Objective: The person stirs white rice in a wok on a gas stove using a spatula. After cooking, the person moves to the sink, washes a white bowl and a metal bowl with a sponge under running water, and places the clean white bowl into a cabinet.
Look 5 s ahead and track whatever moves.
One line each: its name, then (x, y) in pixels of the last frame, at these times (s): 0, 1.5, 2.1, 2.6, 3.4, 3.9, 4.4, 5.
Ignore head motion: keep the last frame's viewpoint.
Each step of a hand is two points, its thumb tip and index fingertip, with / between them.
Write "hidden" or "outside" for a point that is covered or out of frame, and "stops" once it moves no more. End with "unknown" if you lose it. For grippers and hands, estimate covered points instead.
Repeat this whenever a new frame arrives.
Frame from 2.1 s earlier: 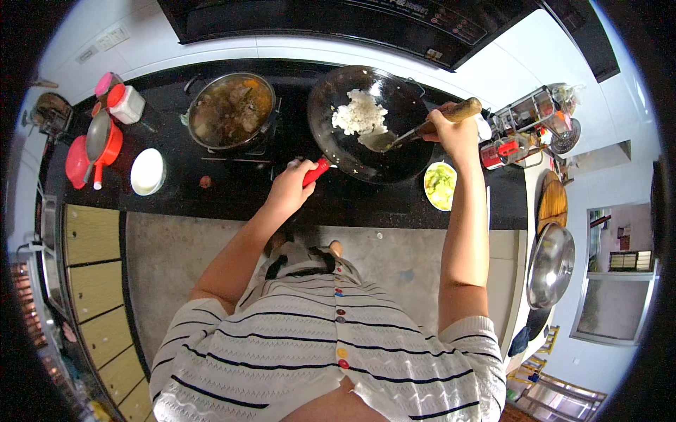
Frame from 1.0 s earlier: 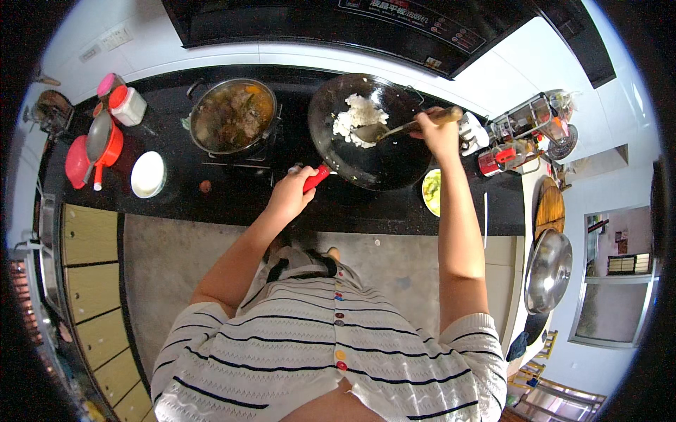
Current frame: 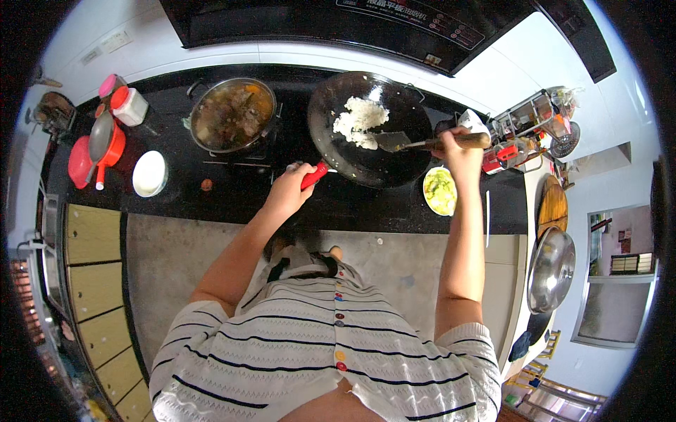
metal spatula with wooden handle: (428, 143) (410, 162) (406, 138) (405, 138) (412, 166) (421, 146) (411, 139) (405, 145)
white rice: (359, 120) (366, 115) (367, 108) (365, 124) (369, 122) (373, 120) (349, 125) (350, 123)
right hand: (443, 132)/(443, 137) (423, 151)/(424, 155) (424, 137)/(422, 138) (419, 138)/(418, 140) (429, 157)/(426, 160) (429, 141)/(431, 140) (421, 142)/(423, 139) (420, 140)/(419, 141)

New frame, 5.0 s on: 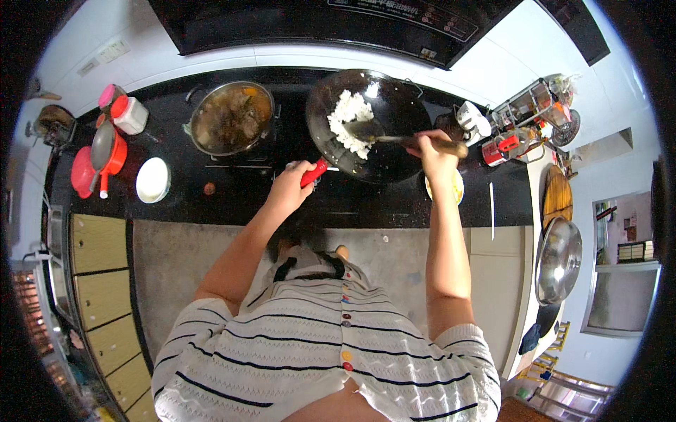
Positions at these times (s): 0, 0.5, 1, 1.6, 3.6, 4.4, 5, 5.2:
metal spatula with wooden handle: (405, 140) (408, 151) (403, 129) (400, 139) (405, 114) (407, 145) (425, 139) (403, 116)
white rice: (349, 120) (359, 116) (360, 113) (358, 120) (354, 107) (364, 113) (369, 111) (356, 105)
right hand: (419, 134)/(418, 135) (423, 147)/(425, 149) (407, 130)/(413, 128) (411, 134)/(412, 138) (408, 120)/(410, 118) (420, 143)/(419, 145) (430, 131)/(432, 129) (413, 123)/(415, 119)

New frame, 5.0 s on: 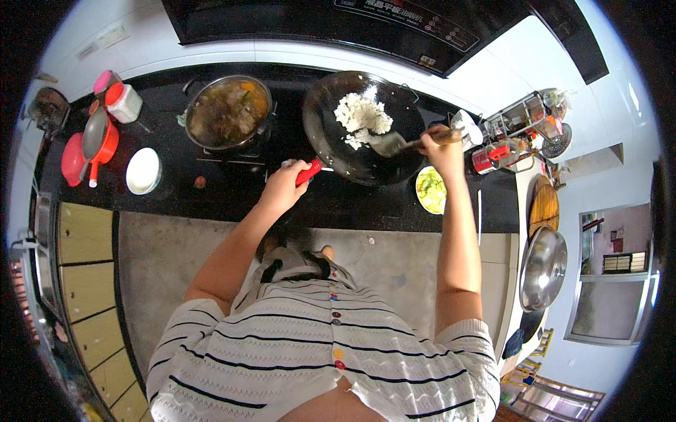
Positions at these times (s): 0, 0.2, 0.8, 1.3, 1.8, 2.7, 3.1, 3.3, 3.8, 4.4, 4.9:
metal spatula with wooden handle: (415, 143) (395, 120) (395, 145) (404, 149) (392, 138) (418, 147) (399, 117) (395, 122) (392, 143) (402, 149) (390, 122)
white rice: (361, 114) (349, 108) (345, 126) (350, 114) (353, 116) (355, 124) (347, 113) (346, 125) (346, 122) (351, 117) (347, 107)
right hand: (420, 135)/(422, 133) (405, 127)/(407, 123) (411, 141)/(410, 143) (419, 145)/(418, 147) (404, 137)/(405, 139) (430, 136)/(431, 139) (403, 120)/(408, 117) (401, 124)/(402, 124) (407, 141)/(406, 141) (419, 144)/(420, 146) (394, 129)/(397, 124)

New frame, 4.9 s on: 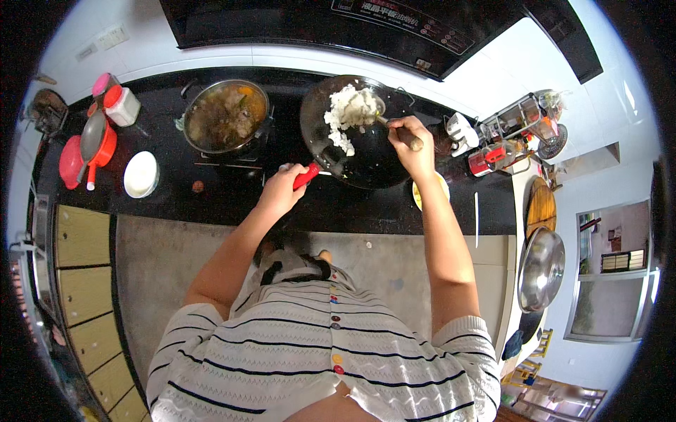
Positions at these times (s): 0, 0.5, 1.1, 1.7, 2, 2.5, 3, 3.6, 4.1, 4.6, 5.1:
metal spatula with wooden handle: (390, 126) (403, 144) (412, 159) (392, 162) (393, 159) (386, 147) (385, 150) (402, 150) (402, 161) (412, 148) (394, 118)
white rice: (348, 111) (342, 131) (356, 121) (362, 121) (363, 120) (362, 132) (359, 133) (360, 134) (361, 132) (358, 126) (346, 117)
right hand: (394, 133)/(397, 128) (412, 140)/(411, 141) (422, 153)/(422, 157) (402, 158)/(402, 162) (402, 155)/(402, 158) (396, 147)/(396, 149) (395, 153)/(395, 153) (413, 155)/(413, 155) (414, 162)/(414, 164) (426, 140)/(426, 143) (399, 118)/(402, 114)

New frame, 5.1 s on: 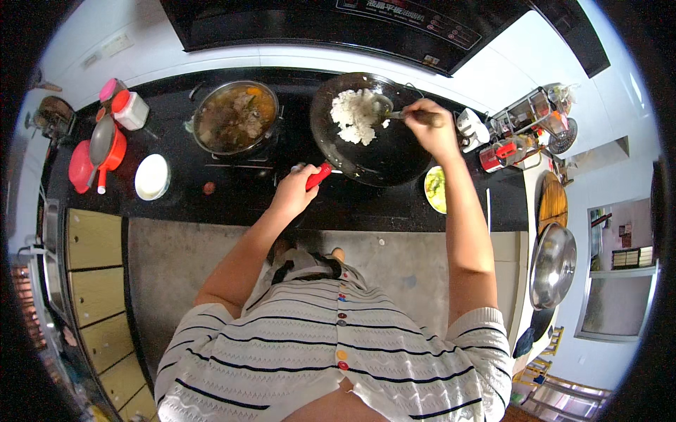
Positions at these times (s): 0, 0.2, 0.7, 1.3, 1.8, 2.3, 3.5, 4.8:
metal spatula with wooden handle: (404, 115) (403, 119) (400, 146) (405, 157) (429, 150) (408, 121) (404, 161) (412, 123)
white rice: (355, 115) (349, 123) (355, 126) (361, 121) (360, 124) (347, 115) (368, 122) (350, 118)
right hand: (408, 116)/(411, 112) (411, 123)/(410, 123) (417, 147)/(413, 146) (419, 159)/(419, 160) (442, 140)/(442, 143) (415, 126)/(416, 123) (420, 157)/(420, 160) (417, 130)/(419, 128)

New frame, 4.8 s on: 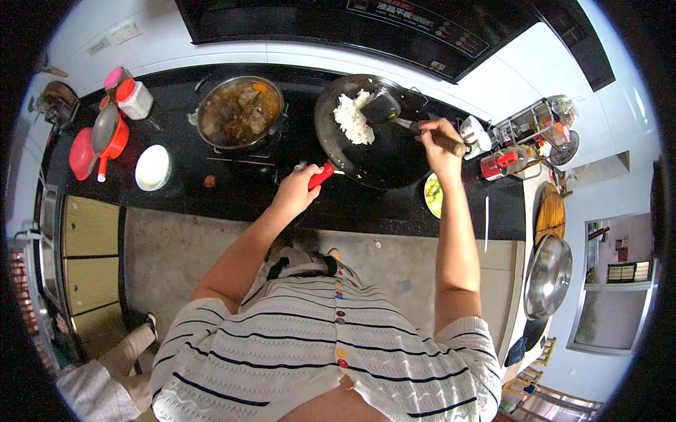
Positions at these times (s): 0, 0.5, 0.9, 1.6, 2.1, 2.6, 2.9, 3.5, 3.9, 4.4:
metal spatula with wooden handle: (414, 127) (409, 142) (421, 156) (404, 127) (405, 134) (403, 157) (404, 163) (409, 128) (397, 140) (407, 151)
white rice: (353, 119) (362, 123) (363, 119) (369, 113) (351, 127) (361, 119) (366, 117) (363, 109) (360, 124) (365, 126)
right hand: (419, 134)/(421, 132) (422, 136)/(420, 138) (431, 148)/(431, 153) (410, 136)/(413, 132) (422, 131)/(420, 132) (420, 155)/(419, 157) (421, 159)/(419, 160) (415, 133)/(416, 130) (411, 141)/(410, 140) (414, 145)/(413, 149)

